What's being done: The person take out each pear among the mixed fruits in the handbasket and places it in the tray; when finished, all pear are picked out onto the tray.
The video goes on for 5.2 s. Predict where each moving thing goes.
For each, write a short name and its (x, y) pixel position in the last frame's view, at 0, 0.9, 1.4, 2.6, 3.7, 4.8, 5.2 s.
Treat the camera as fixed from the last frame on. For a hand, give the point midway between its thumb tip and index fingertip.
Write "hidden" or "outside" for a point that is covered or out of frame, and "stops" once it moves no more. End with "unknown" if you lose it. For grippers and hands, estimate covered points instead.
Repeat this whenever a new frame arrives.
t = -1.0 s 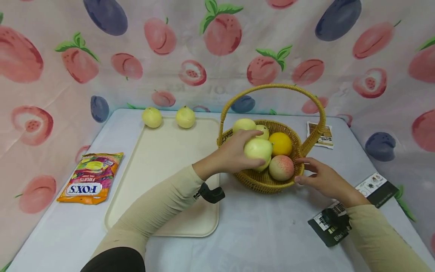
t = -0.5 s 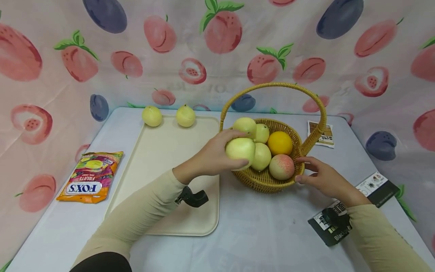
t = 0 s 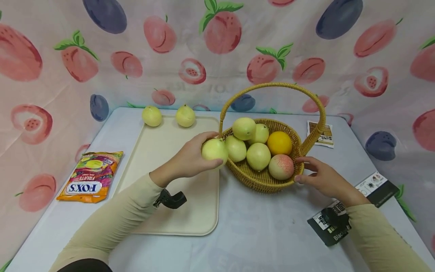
pale yellow pear: (215, 152) (184, 138) (168, 132) (147, 130) stops
left hand: (221, 147) (191, 136) (173, 128) (151, 122) (147, 123) stops

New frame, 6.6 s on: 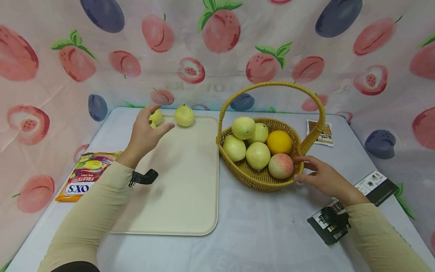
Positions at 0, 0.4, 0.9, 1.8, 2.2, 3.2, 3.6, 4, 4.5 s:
pale yellow pear: (243, 128) (243, 128) (243, 128) (243, 128) (243, 128) (246, 128) (246, 127) (249, 132) (253, 136)
left hand: (168, 115) (186, 122) (213, 133) (250, 144) (252, 134) (251, 128) (250, 126) (253, 130) (256, 134)

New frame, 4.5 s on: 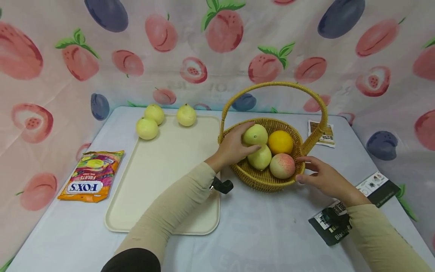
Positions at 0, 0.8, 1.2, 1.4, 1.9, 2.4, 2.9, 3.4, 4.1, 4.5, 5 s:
pale yellow pear: (255, 136) (246, 150) (235, 152) (226, 153) (207, 146) (194, 139) (186, 135) (183, 135) (183, 132) stops
left hand: (258, 134) (250, 147) (239, 152) (230, 151) (210, 146) (197, 137) (190, 132) (186, 130) (185, 127) stops

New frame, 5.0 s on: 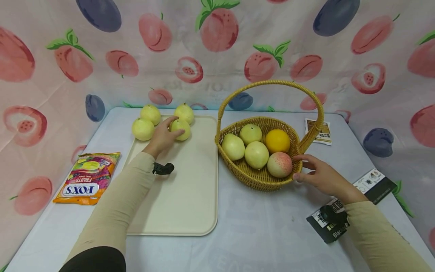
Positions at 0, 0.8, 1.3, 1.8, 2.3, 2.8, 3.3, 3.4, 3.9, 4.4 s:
left hand: (182, 124) (183, 122) (207, 136) (234, 145) (255, 150) (266, 152) (270, 151) (269, 153) (264, 159) (265, 160)

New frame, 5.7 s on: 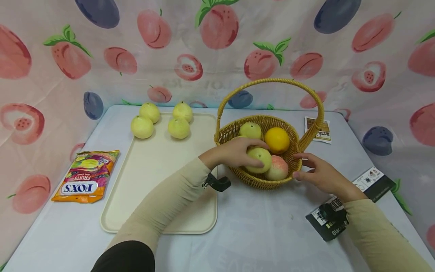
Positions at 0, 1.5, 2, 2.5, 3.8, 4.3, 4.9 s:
pale yellow pear: (258, 160) (175, 152) (152, 150) (140, 147) (134, 146) stops
left hand: (267, 157) (182, 145) (158, 140) (146, 137) (137, 138) unknown

